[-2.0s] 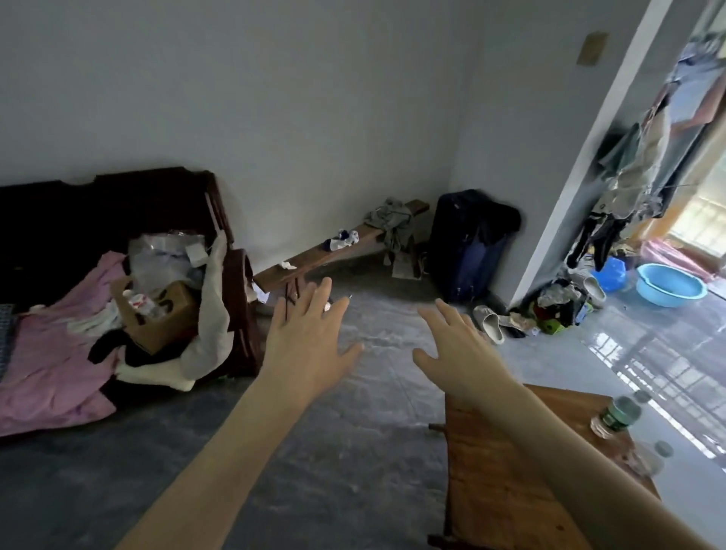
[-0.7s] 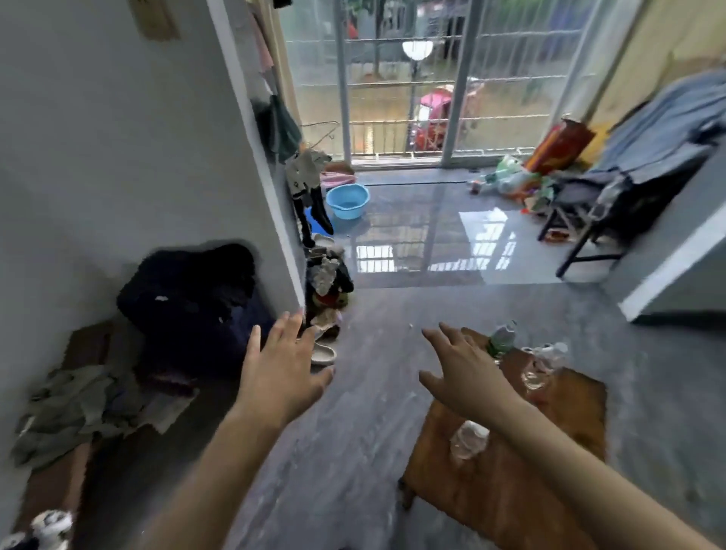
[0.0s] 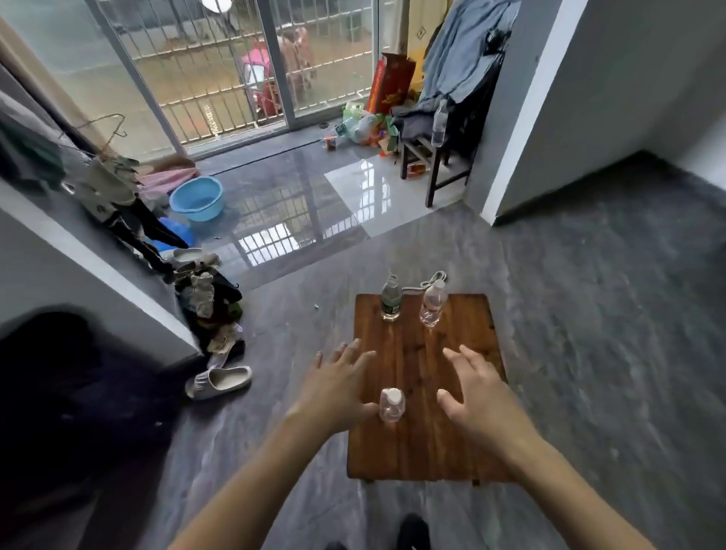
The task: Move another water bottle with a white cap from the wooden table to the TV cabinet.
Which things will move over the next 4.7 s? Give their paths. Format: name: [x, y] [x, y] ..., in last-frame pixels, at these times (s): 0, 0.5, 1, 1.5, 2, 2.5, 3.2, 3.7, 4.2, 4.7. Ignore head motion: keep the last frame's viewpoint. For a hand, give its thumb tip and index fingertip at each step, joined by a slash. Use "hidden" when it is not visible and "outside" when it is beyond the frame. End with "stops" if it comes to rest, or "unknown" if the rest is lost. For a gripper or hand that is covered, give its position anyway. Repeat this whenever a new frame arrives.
clear water bottle with white cap: [391, 405] [391, 405] [395, 408] [409, 374] [462, 295] [610, 257] outside hidden hidden hidden
left hand: [382, 400]/[376, 343] [402, 405]/[401, 352] [397, 423]/[395, 383] [415, 388]/[407, 353] [477, 317]/[479, 253] [657, 294]/[679, 200] outside unknown
right hand: [437, 388]/[447, 344] [427, 397]/[431, 365] [408, 424]/[414, 402] [418, 416]/[411, 395] [482, 339]/[455, 335] [618, 317]/[555, 312] outside outside outside outside

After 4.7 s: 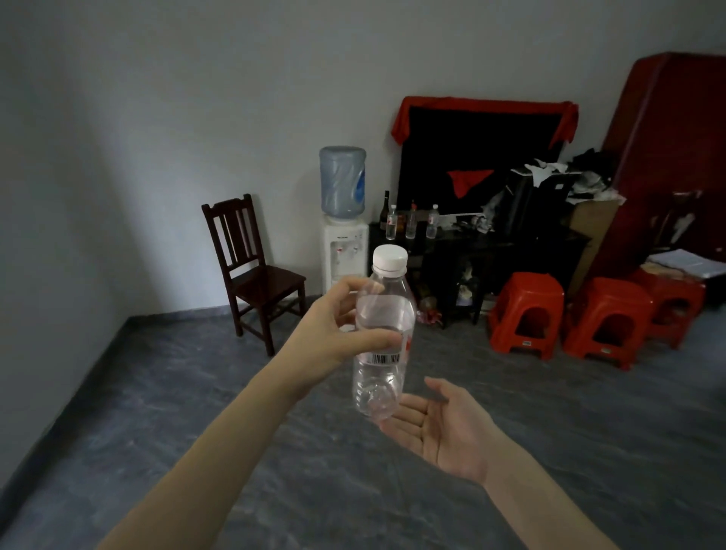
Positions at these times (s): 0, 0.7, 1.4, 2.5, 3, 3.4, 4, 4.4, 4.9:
clear water bottle with white cap: [383, 335] [427, 229] [399, 199] [404, 179] [397, 191] [398, 208] [399, 225] stops
left hand: [400, 346]/[385, 295] [436, 224]/[428, 212] [402, 196]/[400, 187] [407, 178]/[405, 172] [400, 191]/[397, 185] [401, 208]/[398, 204] [402, 225]/[399, 221] [402, 229]/[398, 223] [391, 214]/[387, 212]
right hand: [418, 381]/[379, 406] [444, 271]/[420, 287] [413, 227]/[397, 240] [417, 198]/[403, 208] [409, 208]/[398, 216] [407, 224]/[397, 227] [407, 238]/[401, 243] [408, 230]/[404, 235] [401, 204]/[399, 207]

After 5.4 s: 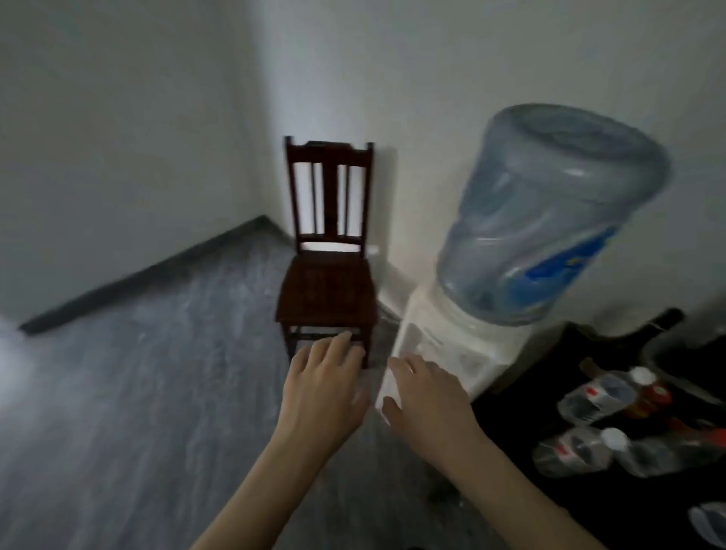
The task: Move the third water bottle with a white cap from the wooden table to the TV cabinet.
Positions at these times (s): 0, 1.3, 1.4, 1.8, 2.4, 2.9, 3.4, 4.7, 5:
right hand: [383, 390]/[388, 357] outside outside outside outside outside outside outside outside

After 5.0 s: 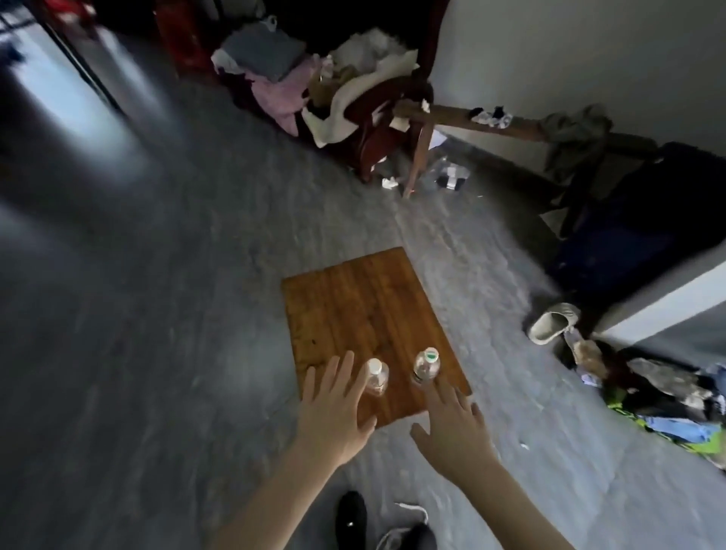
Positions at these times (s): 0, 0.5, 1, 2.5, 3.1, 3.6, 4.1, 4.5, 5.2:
clear water bottle with white cap: [375, 376] [375, 376] [375, 376] [508, 324] outside hidden hidden hidden hidden
left hand: [380, 412]/[366, 357] [362, 405]/[344, 364] [387, 403]/[362, 364] [504, 350]/[518, 293] outside unknown
right hand: [411, 422]/[422, 373] [388, 422]/[402, 394] [381, 415]/[391, 389] [543, 368]/[487, 374] outside unknown

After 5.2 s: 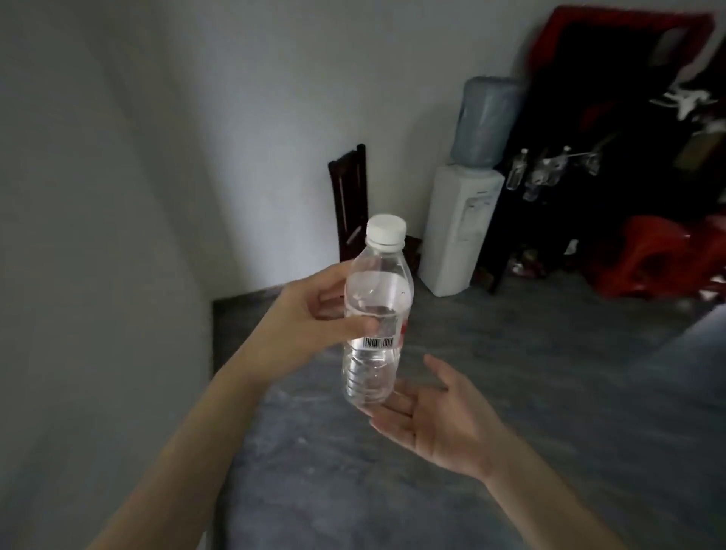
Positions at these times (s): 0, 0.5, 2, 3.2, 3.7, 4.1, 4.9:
clear water bottle with white cap: [378, 313] [562, 242] [637, 118] [658, 95] [627, 100] [610, 117] [588, 157]
left hand: [375, 326]/[377, 263] [572, 241]/[565, 205] [644, 108]/[644, 103] [662, 89]/[661, 84] [628, 99]/[629, 90] [612, 117]/[608, 112] [595, 155]/[583, 157]
right hand: [421, 357]/[369, 385] [570, 296]/[515, 313] [639, 155]/[607, 166] [659, 126]/[636, 135] [628, 128]/[609, 137] [610, 141]/[598, 148] [581, 178]/[576, 187]

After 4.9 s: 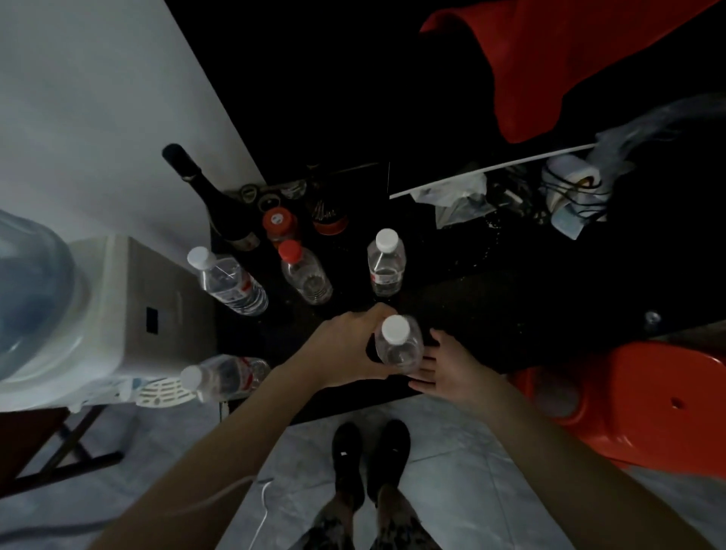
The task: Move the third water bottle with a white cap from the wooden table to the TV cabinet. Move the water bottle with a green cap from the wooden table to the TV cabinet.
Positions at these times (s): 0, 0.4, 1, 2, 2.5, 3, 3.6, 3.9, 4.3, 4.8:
left hand: [407, 371]/[401, 319] [398, 371]/[391, 327] [347, 365]/[369, 298] outside outside unknown
right hand: [430, 332]/[406, 353] [423, 331]/[406, 352] [429, 324]/[420, 343] outside outside unknown

